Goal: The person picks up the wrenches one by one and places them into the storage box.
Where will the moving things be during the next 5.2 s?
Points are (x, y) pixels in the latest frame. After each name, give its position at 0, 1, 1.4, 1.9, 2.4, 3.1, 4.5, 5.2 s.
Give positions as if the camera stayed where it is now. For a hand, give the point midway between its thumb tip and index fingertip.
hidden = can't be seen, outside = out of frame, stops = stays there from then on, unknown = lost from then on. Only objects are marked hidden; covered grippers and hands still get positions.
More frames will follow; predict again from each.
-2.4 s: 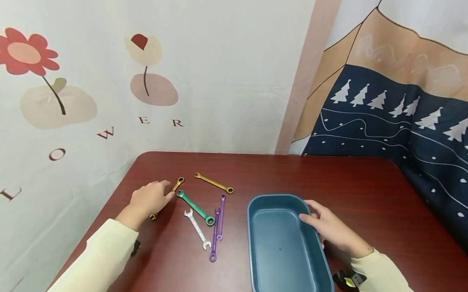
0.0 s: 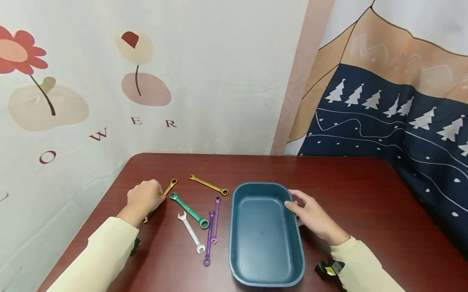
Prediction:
large gold wrench: (160, 200) (162, 199) (160, 198) (159, 195) (157, 195) (161, 192) (211, 202) (239, 209)
left hand: (155, 199) (156, 200) (153, 199) (151, 197) (152, 196) (156, 189) (208, 198) (234, 207)

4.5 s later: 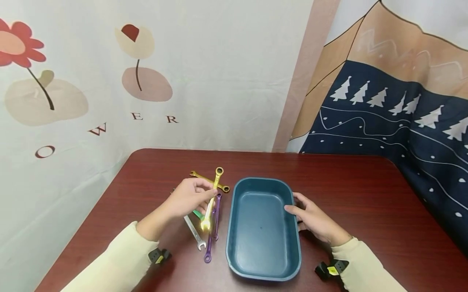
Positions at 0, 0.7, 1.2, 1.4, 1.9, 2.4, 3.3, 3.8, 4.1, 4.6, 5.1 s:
large gold wrench: (213, 198) (240, 206) (254, 214) (260, 219) (268, 224) (273, 227) (280, 233) stops
left hand: (210, 194) (235, 204) (249, 213) (255, 219) (264, 224) (269, 227) (272, 233) (273, 230) (273, 218) (243, 198) (218, 194)

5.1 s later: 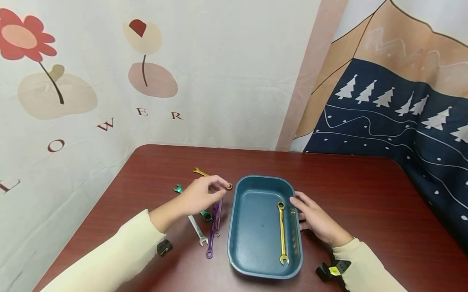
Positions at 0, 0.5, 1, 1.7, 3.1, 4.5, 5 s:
left hand: (220, 191) (205, 192) (207, 198) (201, 202) (187, 206) (183, 208) (184, 209)

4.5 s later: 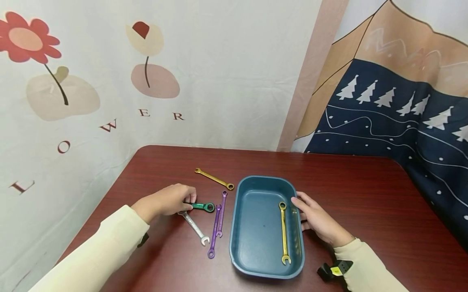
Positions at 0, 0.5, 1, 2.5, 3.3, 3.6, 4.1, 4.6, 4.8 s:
green wrench: (192, 206) (192, 205) (191, 201) (216, 202) (238, 207) (243, 211) (260, 220) (264, 225) (268, 226)
left hand: (185, 207) (186, 208) (187, 203) (217, 196) (236, 199) (241, 202) (257, 210) (262, 215) (266, 216)

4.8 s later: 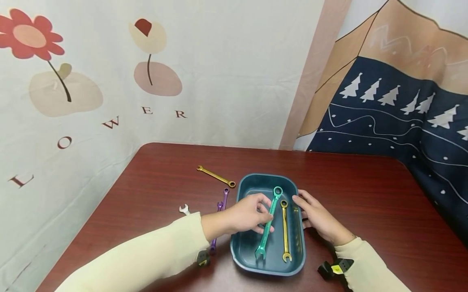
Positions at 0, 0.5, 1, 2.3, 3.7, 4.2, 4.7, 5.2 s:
green wrench: (269, 222) (271, 223) (274, 227) stops
left hand: (267, 213) (270, 214) (271, 218) (268, 220) (273, 212) (266, 199) (254, 187) (239, 181)

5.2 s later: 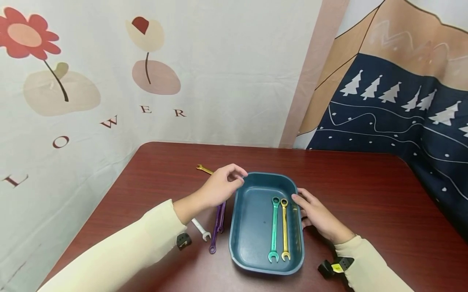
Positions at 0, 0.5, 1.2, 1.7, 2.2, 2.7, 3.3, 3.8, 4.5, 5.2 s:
smaller gold wrench: (211, 173) (211, 173) (211, 173) (211, 173) (211, 173) (215, 175) (211, 177) (210, 181) (208, 181) (209, 185)
left hand: (238, 179) (232, 181) (228, 179) (225, 173) (224, 175) (219, 179) (211, 180) (207, 182) (204, 183) (205, 186)

